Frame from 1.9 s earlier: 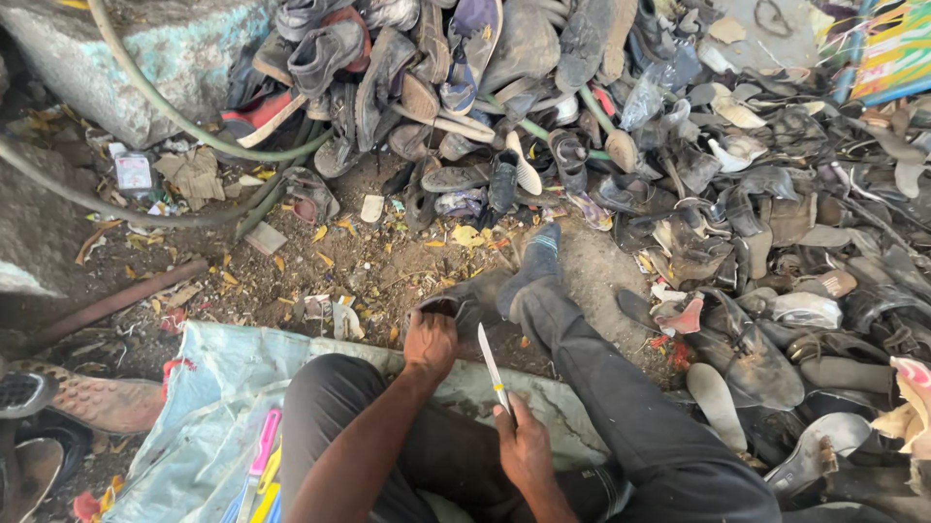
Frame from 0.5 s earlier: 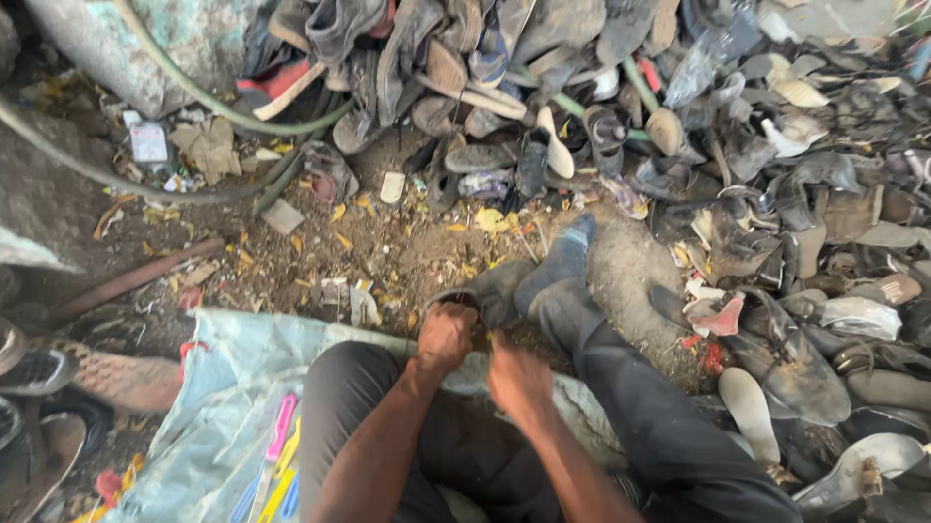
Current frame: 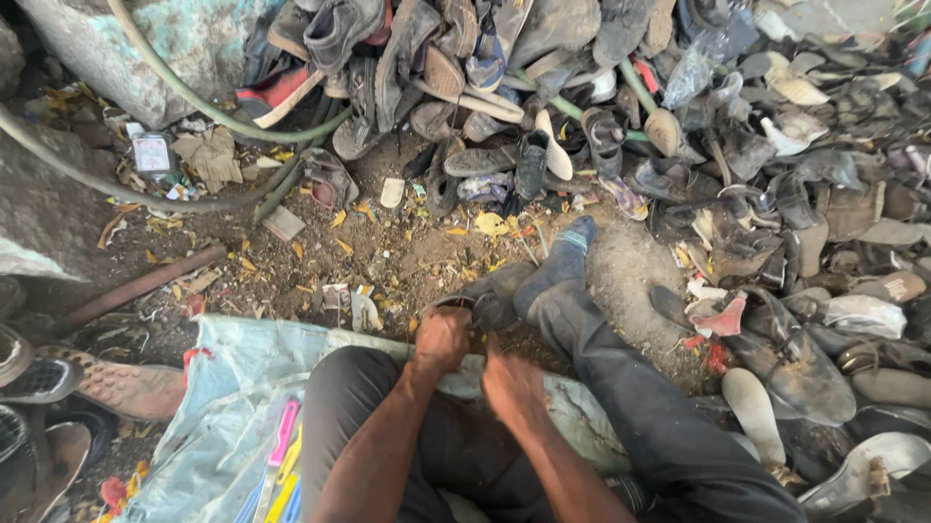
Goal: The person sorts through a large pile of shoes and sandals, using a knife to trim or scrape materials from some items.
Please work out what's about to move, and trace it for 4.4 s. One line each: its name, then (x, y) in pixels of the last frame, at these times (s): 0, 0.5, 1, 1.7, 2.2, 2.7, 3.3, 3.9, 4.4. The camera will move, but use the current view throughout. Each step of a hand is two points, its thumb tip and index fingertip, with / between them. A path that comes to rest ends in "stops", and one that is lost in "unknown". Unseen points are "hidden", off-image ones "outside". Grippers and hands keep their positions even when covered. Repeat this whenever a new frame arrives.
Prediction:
knife with yellow handle: (487, 340) (488, 344) (487, 352) (476, 389) (470, 389) (504, 417) (508, 443) (505, 443) (492, 443)
dusty dark grey shoe (upper): (484, 298) (485, 301) (490, 302) (491, 307) (497, 308) (514, 329) (519, 350) stops
left hand: (466, 330)/(463, 326) (471, 325)/(466, 319) (468, 329)/(466, 324) (480, 334)/(474, 325) (488, 332)/(483, 322) (525, 362)/(517, 361) (514, 354)/(506, 353) (519, 353)/(513, 352) (521, 358)/(517, 356)
right hand: (496, 366)/(496, 333) (501, 383)/(500, 341) (488, 366)/(487, 352) (477, 408)/(475, 395) (462, 401)/(461, 399) (495, 430)/(498, 426) (491, 461)/(505, 444) (483, 472)/(488, 451) (483, 445)/(476, 441)

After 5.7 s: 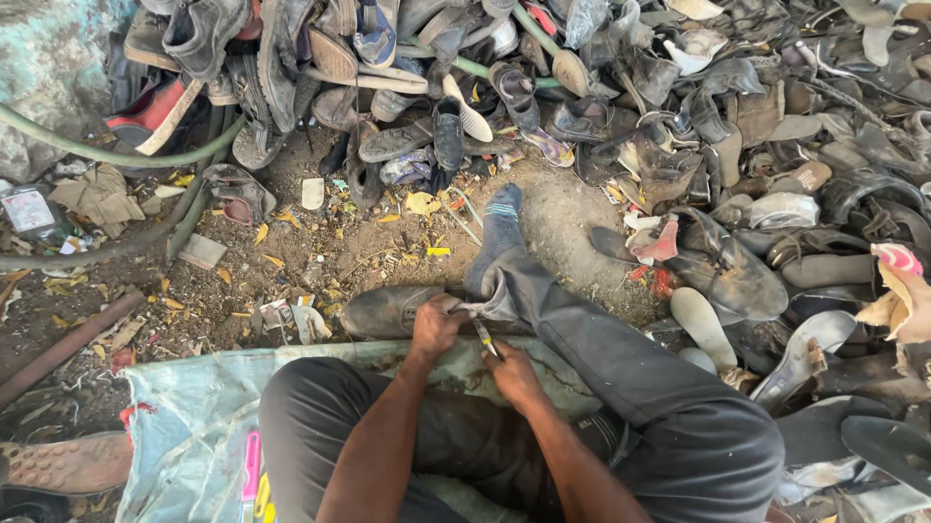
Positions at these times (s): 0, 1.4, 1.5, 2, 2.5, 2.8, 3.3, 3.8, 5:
knife with yellow handle: (486, 338) (443, 356) (445, 356) (467, 351) (483, 328) (475, 351) (452, 372) (469, 368) (458, 411)
dusty dark grey shoe (upper): (415, 311) (407, 300) (410, 298) (437, 290) (450, 279) (442, 278) (445, 282) (469, 280) (475, 293)
left hand: (472, 313)/(463, 310) (415, 282)/(413, 284) (421, 279)/(417, 281) (450, 317)/(451, 307) (474, 301)/(469, 293) (475, 300)/(471, 291) (470, 294)/(465, 285) (470, 324)/(433, 278) (487, 310)/(456, 307)
right hand: (484, 355)/(482, 353) (442, 381)/(450, 368) (444, 383)/(451, 370) (463, 370)/(466, 358) (476, 341)/(480, 336) (476, 369)/(479, 361) (452, 393)/(453, 383) (464, 385)/(464, 377) (455, 436)/(459, 434)

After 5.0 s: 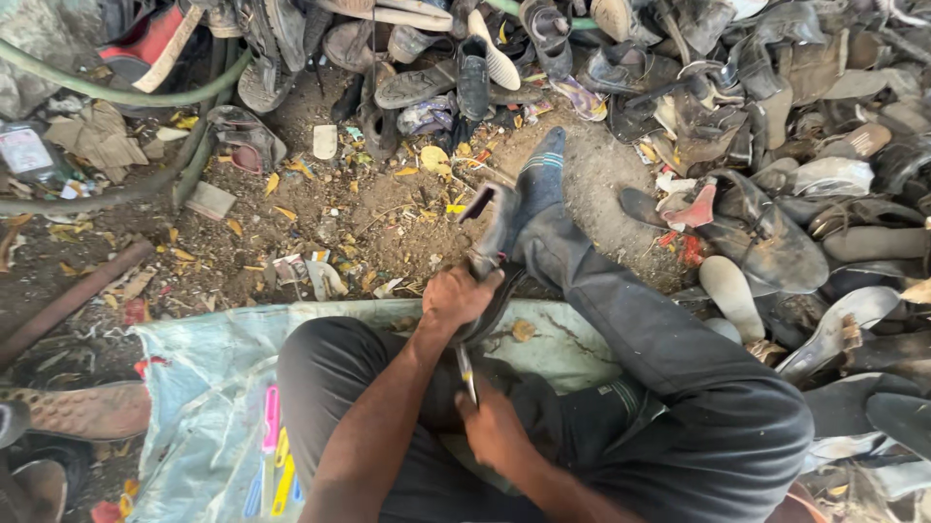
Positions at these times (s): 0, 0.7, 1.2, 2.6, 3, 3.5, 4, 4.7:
knife with yellow handle: (467, 373) (471, 376) (503, 366) (490, 270) (477, 290) (456, 306) (456, 324) (448, 325)
dusty dark grey shoe (upper): (489, 254) (461, 258) (448, 241) (439, 239) (437, 239) (418, 249) (400, 272) (377, 282)
left hand: (501, 273)/(468, 267) (471, 261)/(470, 261) (446, 258)/(428, 236) (475, 246)/(464, 245) (463, 242)/(456, 233) (441, 243)/(432, 230) (435, 282)/(423, 270) (400, 294)/(381, 294)
right hand: (464, 398)/(467, 395) (448, 411)/(466, 388) (511, 405)/(508, 391) (492, 285)/(493, 266) (483, 310)/(482, 290) (468, 325)/(467, 314) (467, 338)/(460, 327) (468, 345)/(459, 327)

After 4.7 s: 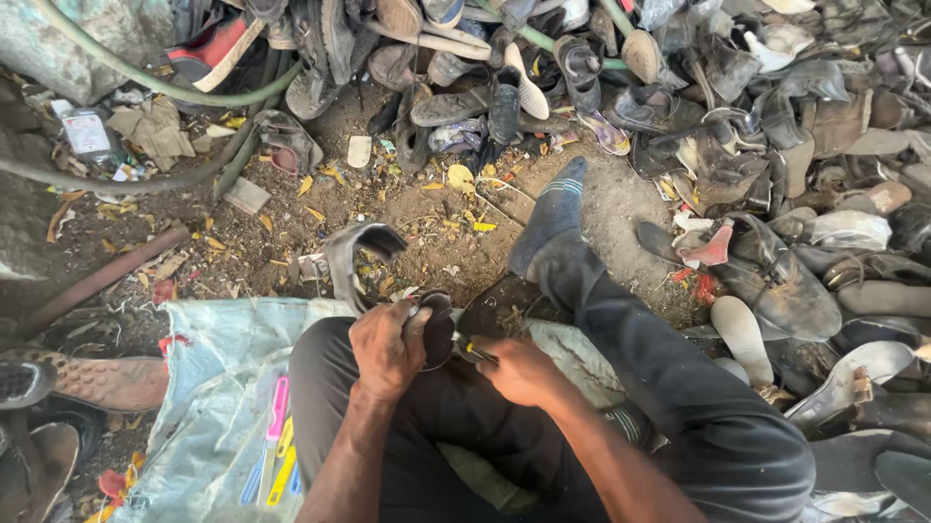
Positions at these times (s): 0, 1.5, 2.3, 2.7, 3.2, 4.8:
knife with yellow handle: (467, 346) (521, 378) (511, 365) (507, 359) (525, 377) (511, 322)
dusty dark grey shoe (upper): (407, 298) (458, 260) (458, 260) (460, 251) outside hidden
dark brown insole: hidden hidden (772, 177) (855, 308) stops
left hand: (427, 311)/(409, 309) (514, 326)/(498, 287) (689, 288)/(678, 283) (451, 284)/(441, 281) (753, 294)/(777, 227) (44, 412)/outside
right hand: (485, 368)/(476, 349) (521, 393)/(520, 360) (516, 390)/(512, 364) (521, 392)/(518, 361) (516, 385)/(519, 370) (513, 354)/(521, 329)

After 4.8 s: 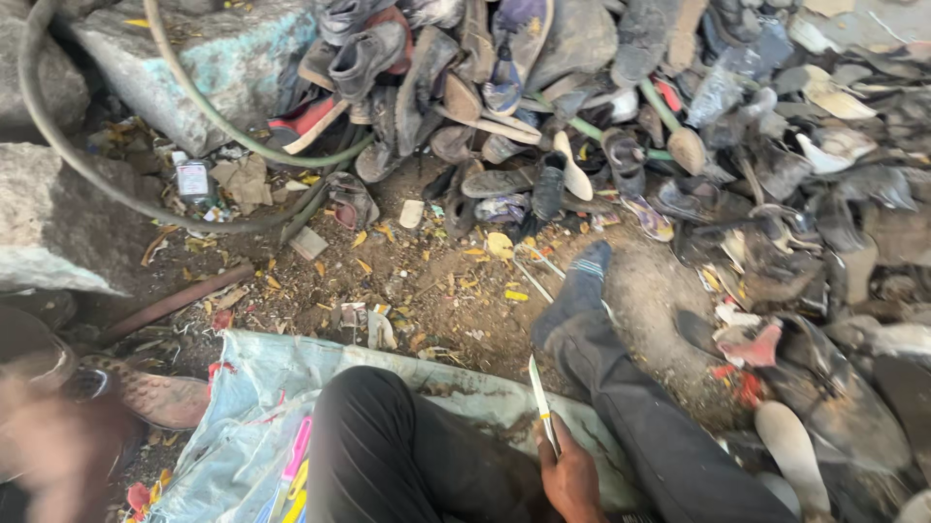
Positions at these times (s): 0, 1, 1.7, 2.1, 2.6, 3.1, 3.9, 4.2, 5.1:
knife with yellow handle: (541, 402) (539, 406) (548, 402) (529, 404) (497, 375) (489, 350) (492, 362) (496, 380) (502, 379)
small olive-brown shoe: (460, 200) (468, 245) (500, 334) (498, 349) (499, 341) (503, 334) (502, 334) (506, 337) (508, 341)
left hand: (119, 418)/(64, 391) (459, 267)/(445, 260) (482, 359)/(475, 350) (481, 360)/(474, 342) (477, 356)/(474, 338) (479, 363)/(478, 343) (474, 364)/(477, 347) (477, 359)/(479, 344) (485, 360)/(477, 352)
right hand: (540, 438)/(550, 412) (540, 438)/(552, 415) (542, 436)/(558, 409) (526, 435)/(538, 409) (500, 403)/(506, 374) (496, 386)/(502, 356) (508, 419)/(511, 375) (508, 434)/(513, 388) (509, 394)/(514, 393)

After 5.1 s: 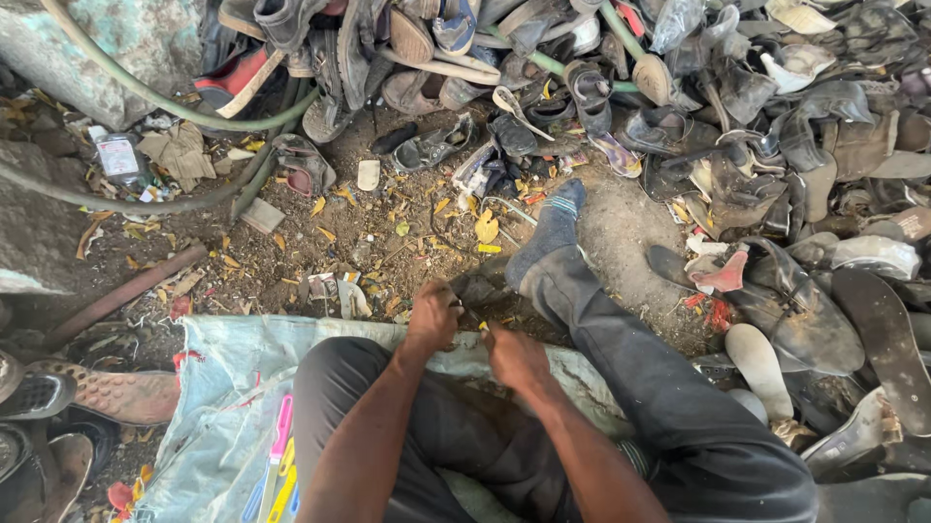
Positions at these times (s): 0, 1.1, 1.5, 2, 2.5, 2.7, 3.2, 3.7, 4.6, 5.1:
knife with yellow handle: (479, 324) (453, 358) (477, 364) (526, 394) (537, 403) (535, 415) (534, 393) (549, 421) (547, 379) (530, 376)
small olive-brown shoe: (480, 288) (477, 290) (495, 295) (522, 340) (539, 353) (542, 364) (550, 356) (550, 360) (488, 311) (483, 313)
left hand: (460, 309)/(451, 302) (461, 306)/(454, 299) (486, 323)/(479, 314) (539, 351)/(543, 345) (547, 348)/(548, 345) (548, 345)/(549, 343) (538, 336)/(546, 335) (519, 376)/(535, 366) (546, 335)/(542, 322) (538, 315)/(528, 306)
right hand: (486, 338)/(491, 336) (454, 372)/(451, 378) (474, 375)/(466, 380) (520, 398)/(517, 410) (529, 411)/(534, 411) (528, 422)/(535, 416) (529, 392)/(523, 393) (538, 433)/(534, 438) (544, 399)/(535, 397) (525, 391)/(530, 382)

